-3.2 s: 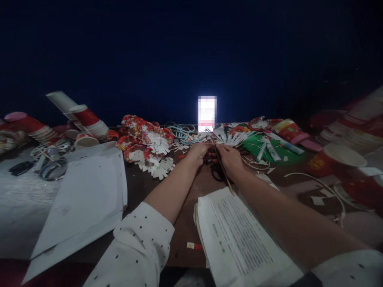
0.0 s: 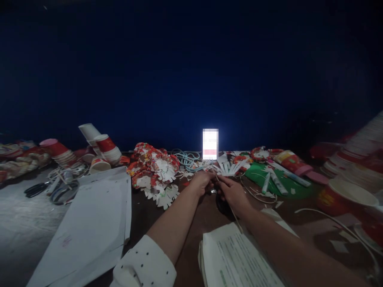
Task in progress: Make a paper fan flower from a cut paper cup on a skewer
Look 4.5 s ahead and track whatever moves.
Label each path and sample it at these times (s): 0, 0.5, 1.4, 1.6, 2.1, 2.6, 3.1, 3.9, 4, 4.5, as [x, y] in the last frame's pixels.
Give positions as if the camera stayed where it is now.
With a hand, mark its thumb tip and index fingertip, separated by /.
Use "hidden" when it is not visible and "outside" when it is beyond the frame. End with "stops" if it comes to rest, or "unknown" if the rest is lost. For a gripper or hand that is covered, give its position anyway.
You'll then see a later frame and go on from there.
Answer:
wooden skewer: [229, 204] [227, 205] [226, 201] [226, 202] [227, 201] [228, 193] [234, 194] [226, 196] [226, 197] [230, 194]
white paper cup fan flower: [226, 169] [224, 168] [226, 170] [227, 171] [223, 168] [219, 170] [219, 173] [231, 172] [231, 170] [228, 157]
right hand: [218, 182]/[214, 175] [216, 183]/[214, 178] [216, 182]/[216, 182] [215, 181]/[215, 182] [216, 182]/[214, 177] [218, 187]/[215, 180] [225, 193]/[221, 189] [216, 181]/[214, 177] [216, 180]/[215, 176] [220, 176]/[221, 166]

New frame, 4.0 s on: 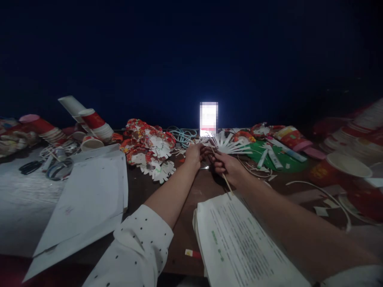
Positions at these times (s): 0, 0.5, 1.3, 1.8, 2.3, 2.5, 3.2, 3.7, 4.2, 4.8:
white paper cup fan flower: [229, 146] [226, 132] [230, 141] [229, 142] [229, 142] [229, 142] [231, 145] stops
left hand: [205, 145]/[203, 143] [207, 145]/[204, 145] [209, 148]/[209, 150] [209, 149]/[209, 148] [213, 148]/[210, 146] [213, 148]/[211, 147] [214, 149]/[211, 148] stops
right hand: [212, 155]/[212, 152] [217, 152]/[219, 142] [215, 156]/[212, 149] [214, 158]/[211, 148] [214, 159]/[210, 149] [212, 159]/[209, 149] [212, 151]/[211, 152] [215, 150]/[212, 152] [212, 153]/[211, 155] [211, 155]/[210, 155]

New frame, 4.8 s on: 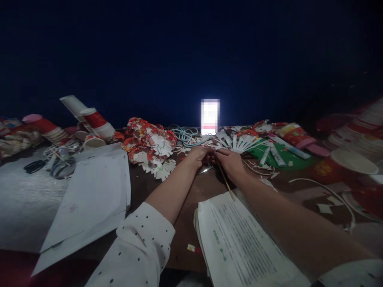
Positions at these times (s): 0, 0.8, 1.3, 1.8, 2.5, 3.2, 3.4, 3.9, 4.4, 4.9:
right hand: [213, 153]/[212, 153] [215, 151]/[215, 153] [215, 152]/[212, 152] [216, 152]/[213, 153] [220, 146]/[216, 151] [222, 145]/[219, 150] [218, 148]/[222, 156] unknown

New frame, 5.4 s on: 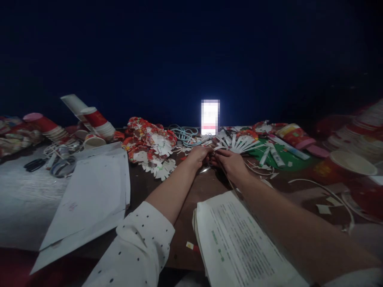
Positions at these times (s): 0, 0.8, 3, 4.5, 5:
right hand: [211, 155]/[213, 150] [215, 156]/[215, 149] [220, 146]/[220, 150] [214, 152]/[213, 149] [216, 151]/[215, 147]

